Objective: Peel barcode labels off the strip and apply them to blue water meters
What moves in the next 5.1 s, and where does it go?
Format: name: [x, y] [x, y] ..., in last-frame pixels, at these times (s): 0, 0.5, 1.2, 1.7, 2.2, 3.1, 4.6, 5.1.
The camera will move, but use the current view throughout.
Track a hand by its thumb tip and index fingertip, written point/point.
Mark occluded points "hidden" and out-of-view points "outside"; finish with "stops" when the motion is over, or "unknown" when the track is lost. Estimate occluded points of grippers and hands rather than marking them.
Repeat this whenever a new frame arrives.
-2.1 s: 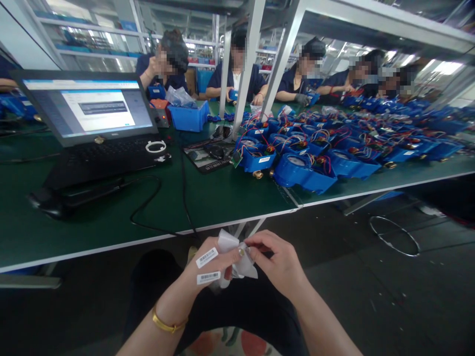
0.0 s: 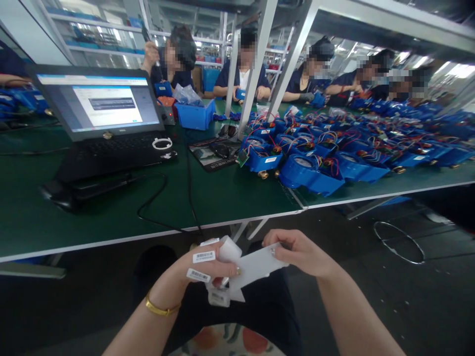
long white barcode label strip: [226, 269] [220, 264] [235, 252] [234, 257] [228, 255] [224, 245] [301, 213] [266, 227]
blank piece of white backing paper: [258, 265] [274, 258] [259, 272] [251, 264] [299, 262] [300, 274] [300, 274] hidden
small white barcode sticker: [198, 276] [188, 269] [209, 277] [219, 267] [211, 261] [114, 290] [242, 283] [156, 221]
small white barcode sticker: [204, 257] [194, 250] [215, 257] [219, 249] [208, 243] [116, 264] [237, 255] [135, 186]
small white barcode sticker: [210, 241] [201, 237] [218, 240] [219, 236] [199, 236] [135, 236] [233, 223] hidden
left hand: [245, 273]/[233, 275] [233, 264]/[229, 269] [244, 266]/[239, 269] [247, 257]/[239, 273] [243, 235]/[244, 244] [177, 230]/[182, 242] [295, 234]/[285, 229] [224, 151]/[217, 158]
right hand: [270, 251]/[271, 255] [309, 239]/[308, 248] [253, 263]/[254, 268] [254, 254]/[253, 265] [394, 248]/[394, 242] [328, 228]/[326, 233] [316, 186]/[317, 205] [258, 247]/[260, 236]

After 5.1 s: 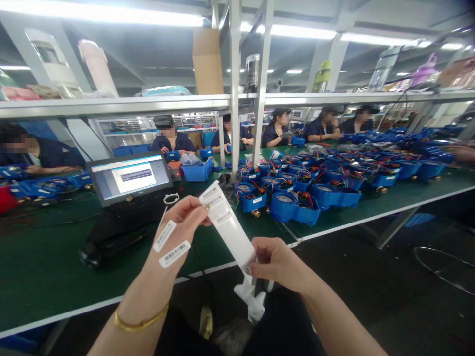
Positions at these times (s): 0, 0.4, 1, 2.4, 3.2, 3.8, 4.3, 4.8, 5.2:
long white barcode label strip: [243, 255] [233, 220] [232, 214] [262, 263] [238, 260] [229, 284] [233, 259] [195, 232] [206, 220]
small white barcode sticker: [174, 254] [135, 216] [80, 198] [214, 284] [192, 272] [191, 273] [189, 273] [130, 230] [150, 254]
small white barcode sticker: [165, 235] [111, 200] [42, 185] [206, 260] [184, 256] [182, 255] [180, 255] [118, 219] [146, 232]
small white barcode sticker: hidden hidden hidden [199, 238] [174, 234] hidden hidden hidden hidden
left hand: [209, 209]/[206, 213] [166, 166]/[160, 167] [121, 142]/[107, 140] [246, 236]/[240, 236] [212, 217]/[207, 220] unknown
right hand: [243, 274]/[249, 267] [241, 233]/[251, 237] [256, 234]/[263, 237] [257, 214]/[257, 227] [253, 270]/[236, 254] [258, 270]/[246, 263] [239, 250]/[238, 245] [249, 283]/[246, 271] [243, 261]/[247, 260]

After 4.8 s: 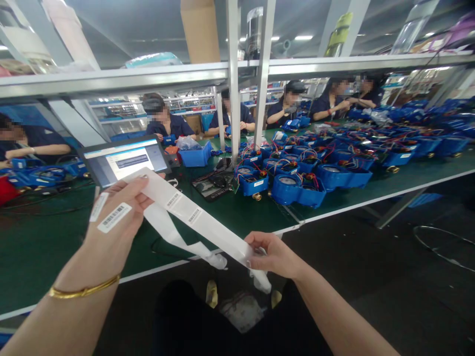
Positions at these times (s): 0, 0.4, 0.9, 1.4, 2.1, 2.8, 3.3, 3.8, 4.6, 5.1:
long white barcode label strip: [189, 218] [198, 204] [194, 247] [188, 240] [190, 243] [179, 252] [176, 254] [172, 263] [194, 260] [203, 263]
small white barcode sticker: [114, 218] [132, 243] [145, 240] [120, 242] [91, 230] [81, 252] [55, 262] [113, 294] [162, 305] [204, 257]
small white barcode sticker: [99, 206] [125, 220] [133, 220] [110, 222] [89, 233] [74, 240] [48, 253] [101, 278] [161, 280] [163, 280]
small white barcode sticker: hidden hidden hidden hidden hidden hidden hidden hidden [157, 262] [171, 258]
left hand: [153, 179]/[150, 176] [189, 183]/[191, 174] [193, 180]/[194, 184] [169, 173]/[180, 167] [125, 186]/[148, 187] [126, 211]/[133, 203] [106, 219]/[114, 212] [151, 233]/[160, 226] [191, 239]/[197, 232] [190, 244]/[208, 237]
right hand: [247, 266]/[244, 254] [240, 246]/[245, 244] [218, 271]/[216, 240] [196, 293]/[193, 266] [218, 290]/[210, 283] [253, 298]/[246, 287] [279, 292]/[272, 288] unknown

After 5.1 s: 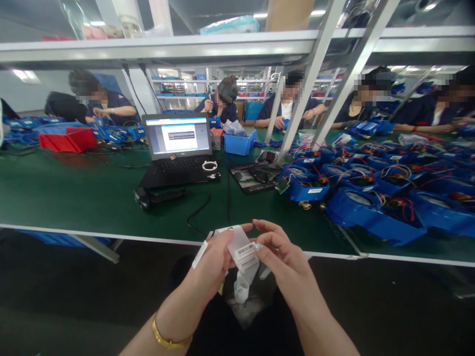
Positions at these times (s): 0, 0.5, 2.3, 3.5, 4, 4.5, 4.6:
long white barcode label strip: [243, 255] [246, 257] [250, 249] [256, 251] [253, 249] [252, 246] [255, 251]
small white barcode sticker: [200, 254] [204, 255] [277, 248] [265, 253] hidden hidden hidden
small white barcode sticker: [209, 236] [213, 236] [217, 246] [218, 246] [230, 269] [253, 318] [289, 271]
left hand: [231, 229]/[249, 229] [239, 229]/[252, 228] [256, 254]/[246, 223] [260, 255]/[244, 220] unknown
right hand: [258, 243]/[257, 252] [254, 242]/[255, 251] [289, 248]/[289, 259] [273, 247]/[273, 256] [277, 241]/[272, 244] [274, 287]/[277, 301] [293, 265]/[294, 276]

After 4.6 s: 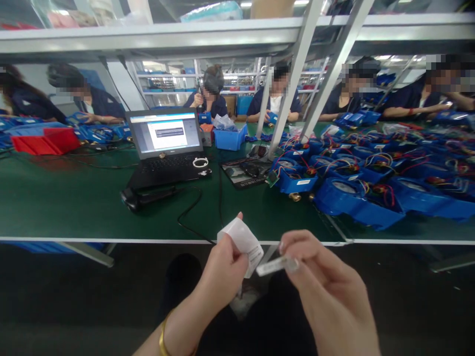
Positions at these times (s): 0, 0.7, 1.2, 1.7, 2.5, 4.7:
long white barcode label strip: [245, 247] [248, 252] [248, 250] [249, 253] [256, 292] [169, 268]
small white barcode sticker: [273, 266] [255, 249] [254, 246] hidden hidden hidden
left hand: [248, 259]/[244, 233] [262, 264]/[239, 222] [255, 249]/[238, 220] [256, 252]/[239, 222] [253, 267]/[246, 281] [174, 232]/[187, 231]
right hand: [277, 259]/[279, 270] [261, 242]/[262, 250] [261, 242]/[260, 250] [258, 246]/[258, 243] [262, 274]/[267, 288] [227, 120]/[229, 122]

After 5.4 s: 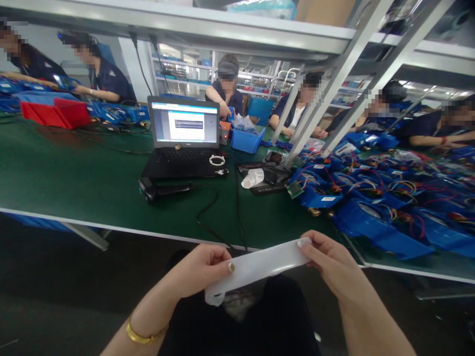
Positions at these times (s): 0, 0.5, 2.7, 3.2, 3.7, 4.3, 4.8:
long white barcode label strip: [256, 266] [284, 277] [243, 294] [243, 296] [259, 294] [233, 288] [233, 292]
left hand: [241, 267]/[230, 275] [236, 271]/[221, 277] [161, 259]/[153, 263] unknown
right hand: [297, 240]/[300, 247] [368, 273]/[363, 269] unknown

